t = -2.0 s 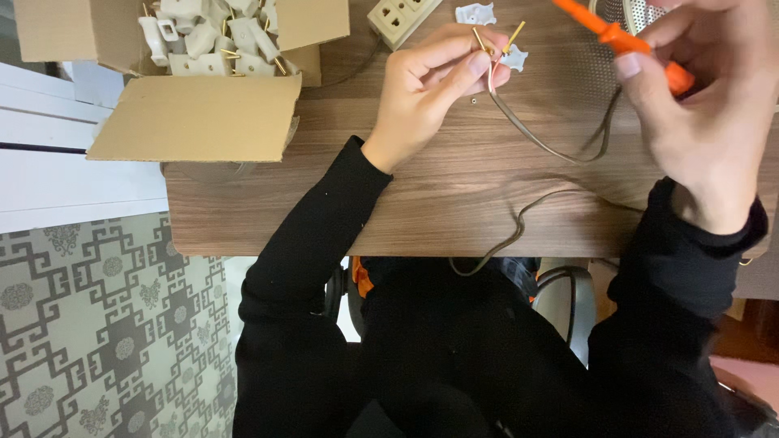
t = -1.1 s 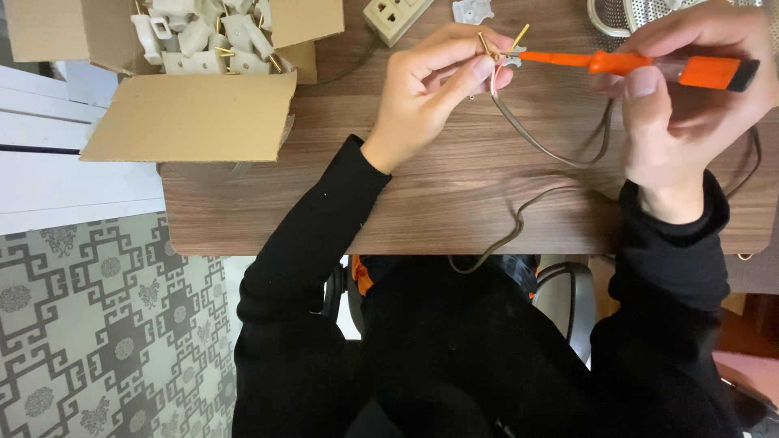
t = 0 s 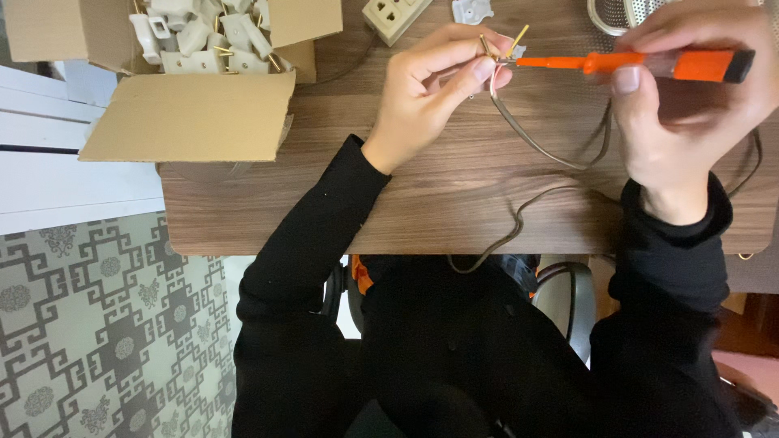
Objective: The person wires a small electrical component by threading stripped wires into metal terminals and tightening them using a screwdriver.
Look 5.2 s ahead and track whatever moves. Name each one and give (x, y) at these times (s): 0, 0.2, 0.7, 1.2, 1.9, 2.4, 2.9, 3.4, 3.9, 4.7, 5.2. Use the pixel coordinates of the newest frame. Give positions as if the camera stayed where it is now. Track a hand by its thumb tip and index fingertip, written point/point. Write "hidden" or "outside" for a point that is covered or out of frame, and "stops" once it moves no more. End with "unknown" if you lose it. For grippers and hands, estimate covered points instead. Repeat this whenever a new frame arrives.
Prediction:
orange screwdriver: (623, 62) (623, 61) (617, 72) (612, 75) (624, 60) (617, 65) (620, 61) (612, 54) (610, 54) (612, 59) (610, 62)
right hand: (626, 59)/(660, 45) (617, 61)/(698, 43) (620, 74)/(662, 70) (614, 63)/(672, 70) (629, 60)/(690, 43) (633, 64)/(675, 48) (641, 56)/(685, 40) (623, 50)/(664, 50) (622, 37)/(667, 41) (635, 49)/(675, 51) (605, 60)/(658, 53)

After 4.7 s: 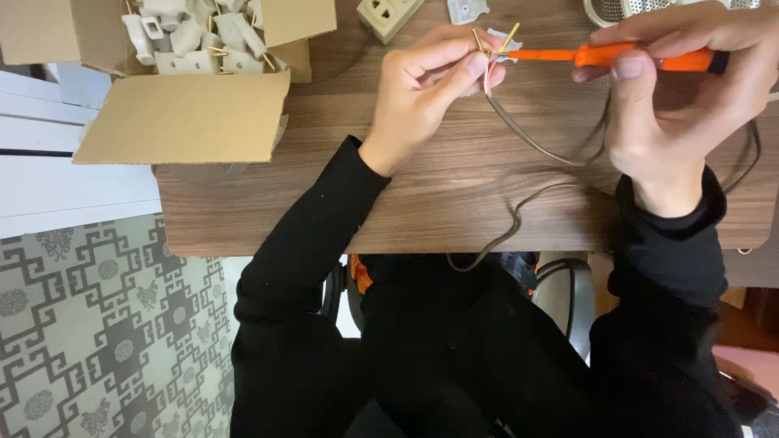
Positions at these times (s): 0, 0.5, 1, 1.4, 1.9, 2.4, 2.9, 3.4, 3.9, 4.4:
orange screwdriver: (609, 55) (606, 57) (603, 45) (592, 45) (590, 49) (593, 50) (596, 50) (589, 45) (589, 52) (594, 55)
left hand: (481, 63)/(498, 50) (479, 62)/(494, 48) (479, 61)/(494, 52) (470, 51)/(484, 38) (472, 50)/(487, 32) (474, 53)/(487, 37) (479, 58)/(491, 44) (474, 50)/(490, 37) (477, 58)/(488, 49) (485, 61)/(497, 57)
right hand: (632, 43)/(672, 45) (602, 56)/(655, 48) (620, 21)/(653, 29) (609, 30)/(643, 33) (608, 38)/(639, 43) (605, 42)/(633, 45) (624, 20)/(640, 44) (609, 29)/(627, 42) (613, 37)/(636, 38) (617, 28)/(634, 40)

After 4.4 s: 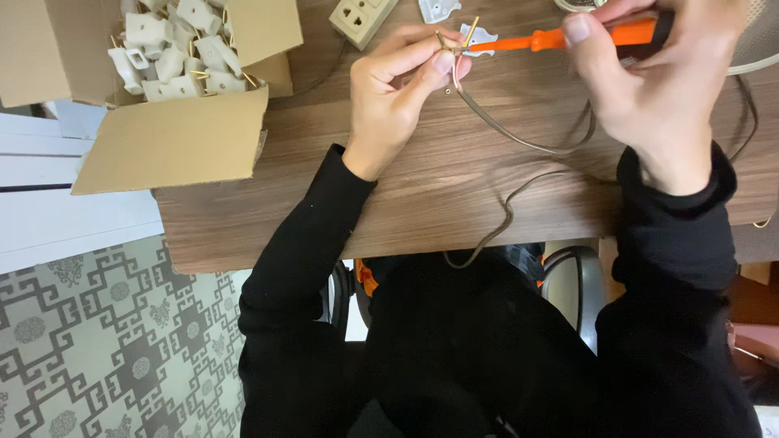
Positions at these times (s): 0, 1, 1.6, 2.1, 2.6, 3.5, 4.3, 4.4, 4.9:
orange screwdriver: (560, 39) (556, 35) (549, 42) (553, 37) (548, 36) (558, 23) (592, 28) (588, 37) (529, 57)
left hand: (448, 57)/(460, 52) (442, 53)/(456, 37) (442, 55)/(451, 41) (445, 55)/(455, 43) (445, 57)/(453, 39) (444, 53)/(453, 38) (446, 57)/(452, 30) (446, 58)/(452, 33) (452, 62)/(457, 37)
right hand: (579, 9)/(599, 20) (569, 24)/(587, 32) (565, 23)/(583, 32) (555, 30)/(576, 27) (563, 13)/(574, 37) outside/(578, 37) outside/(623, 9) outside/(599, 11) (482, 63)/(485, 64)

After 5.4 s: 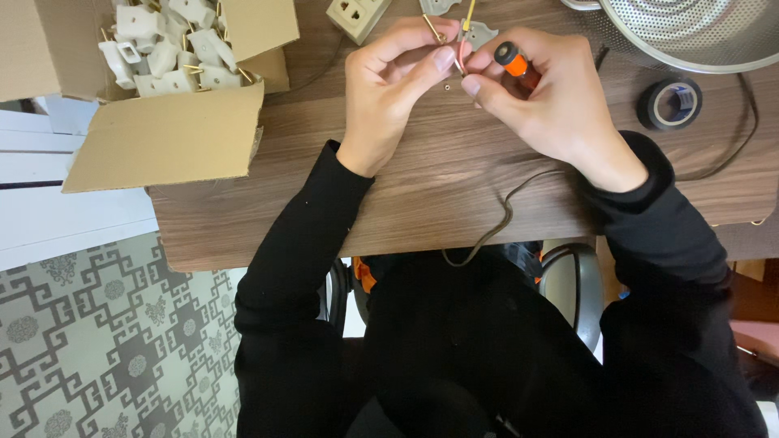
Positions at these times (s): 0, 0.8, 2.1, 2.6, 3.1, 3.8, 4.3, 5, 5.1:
orange screwdriver: (517, 66) (507, 68) (522, 59) (541, 56) (561, 71) (544, 81) (542, 74) (493, 140) (481, 155)
brown cable with brass plug pins: (465, 74) (459, 76) (505, 32) (502, 36) (530, 39) (514, 47) (509, 66) (458, 119) (451, 129)
white plug casing half: (439, 5) (439, 5) (446, 14) (433, 98) (418, 81) (415, 78) (452, 135) (443, 138) (443, 138)
left hand: (450, 57)/(455, 38) (461, 62)/(448, 10) (439, 32)/(435, 3) (422, 106)/(430, 79) (410, 95)/(413, 73) (400, 86)/(412, 57) (445, 149)/(450, 112) (441, 157)/(428, 97) (448, 176)/(437, 102)
right hand: (466, 79)/(473, 72) (463, 84)/(472, 85) (516, 62)/(509, 33) (507, 38)/(515, 45) (536, 41)/(538, 55) (520, 50)/(521, 60) (501, 67)/(507, 69) (478, 128)/(456, 118) (494, 130)/(456, 122)

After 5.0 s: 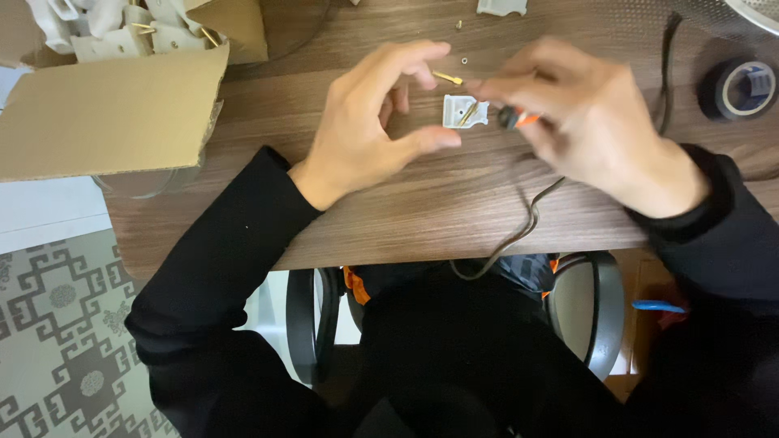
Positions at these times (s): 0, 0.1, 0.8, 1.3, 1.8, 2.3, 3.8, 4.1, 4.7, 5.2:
orange screwdriver: (526, 119) (505, 139) (531, 122) (541, 112) (542, 109) (543, 111) (523, 104) (521, 104) (532, 115) (528, 114)
brown cable with brass plug pins: (481, 90) (469, 105) (481, 111) (481, 119) (485, 107) (488, 118) (476, 103) (480, 110) (489, 122) (482, 114)
left hand: (457, 139)/(443, 57) (465, 165)/(455, 64) (450, 116)/(452, 109) (449, 116)/(449, 119) (452, 119)/(452, 110) (459, 120)/(459, 107) (442, 97)/(444, 99) (446, 101)/(445, 99) (462, 134)/(477, 85) (450, 115)/(459, 82)
right hand: (507, 103)/(478, 88) (522, 109)/(476, 96) (486, 132)/(479, 122) (489, 131)/(492, 125) (495, 114)/(494, 112) (504, 123)/(493, 131) (512, 102)/(484, 102) (493, 121)/(487, 106) (515, 130)/(493, 119) (526, 115)/(488, 117)

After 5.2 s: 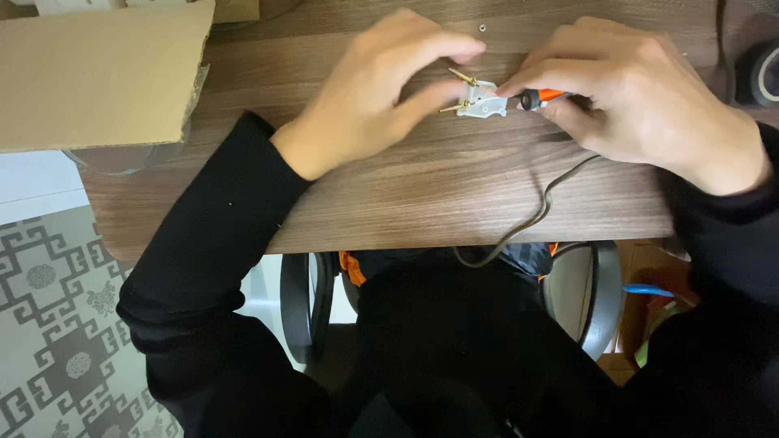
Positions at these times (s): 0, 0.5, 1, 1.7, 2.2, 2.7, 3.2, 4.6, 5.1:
orange screwdriver: (550, 95) (550, 99) (545, 100) (538, 76) (533, 94) (521, 110) (527, 70) (518, 77) (499, 97)
brown cable with brass plug pins: (499, 94) (505, 100) (502, 105) (492, 95) (491, 97) (481, 93) (497, 104) (488, 102) (465, 91)
white plug casing half: (482, 101) (482, 101) (482, 101) (469, 93) (467, 95) (466, 89) (470, 97) (461, 102) (451, 106)
left hand: (467, 94)/(480, 56) (459, 84)/(453, 85) (461, 82)/(456, 88) (455, 66)/(453, 79) (448, 69)/(450, 75) (447, 88)/(444, 87) (450, 97)/(444, 96) (441, 66)/(430, 73) (435, 72)/(421, 82)
right hand: (547, 96)/(506, 97) (533, 107)/(507, 98) (513, 115)/(507, 92) (504, 87)/(512, 81) (513, 99)/(502, 89) (529, 95)/(489, 91) (508, 72)/(497, 63) (497, 84)/(491, 76) (485, 97)/(471, 84)

